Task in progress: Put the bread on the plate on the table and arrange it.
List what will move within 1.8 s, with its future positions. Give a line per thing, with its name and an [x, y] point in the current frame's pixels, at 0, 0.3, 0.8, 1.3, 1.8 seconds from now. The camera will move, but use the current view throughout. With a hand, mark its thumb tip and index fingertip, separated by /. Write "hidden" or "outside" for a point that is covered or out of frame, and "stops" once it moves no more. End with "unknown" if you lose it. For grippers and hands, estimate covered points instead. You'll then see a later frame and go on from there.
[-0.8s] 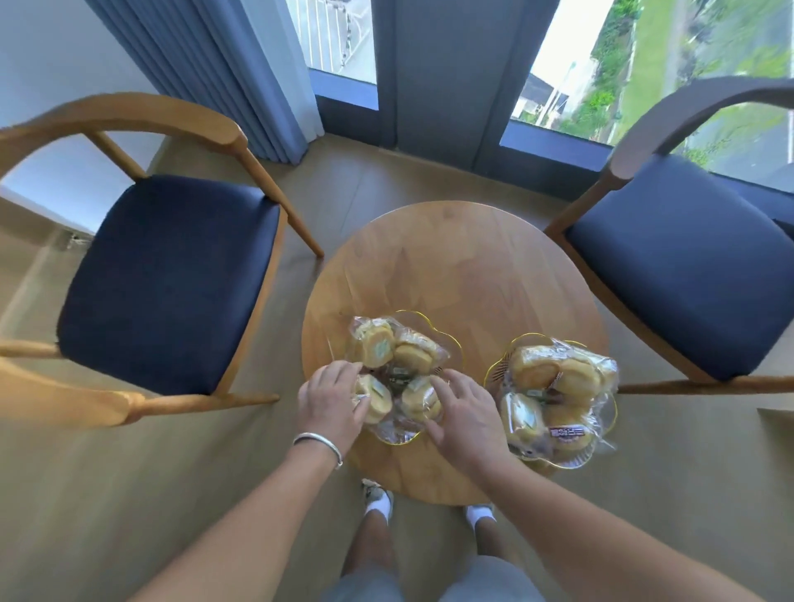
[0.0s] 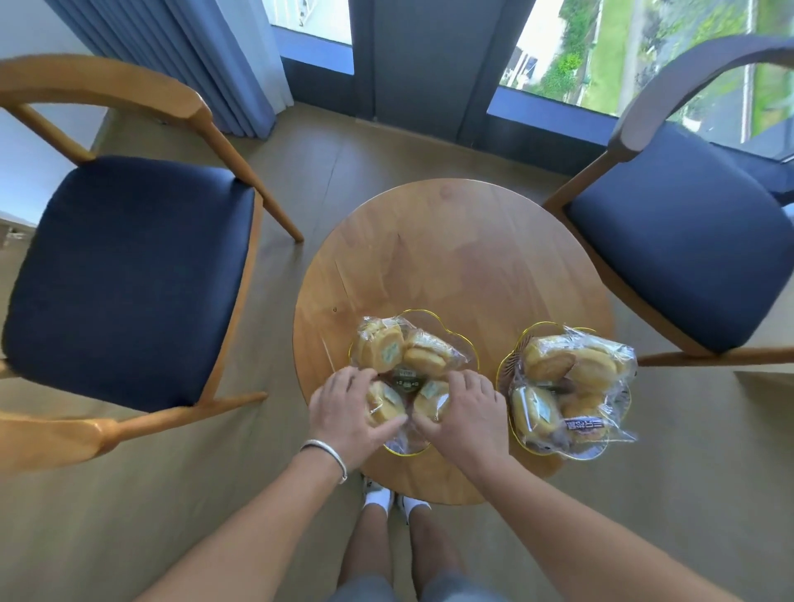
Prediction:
wrapped bread bun with green label: [432, 402] [441, 416] stops
wrapped bread bun with green label: [382, 345] [385, 342] [400, 358] stops
wrapped golden bread bun: [427, 355] [428, 354] [443, 365] stops
left hand: [401, 414]/[376, 376] [380, 348]/[359, 308] [399, 361]/[381, 348] [376, 396]/[345, 388] [395, 398]/[358, 371]
right hand: [416, 410]/[446, 380] [439, 356]/[463, 320] [456, 360]/[466, 346] [620, 402]/[645, 391] [594, 408]/[639, 395]

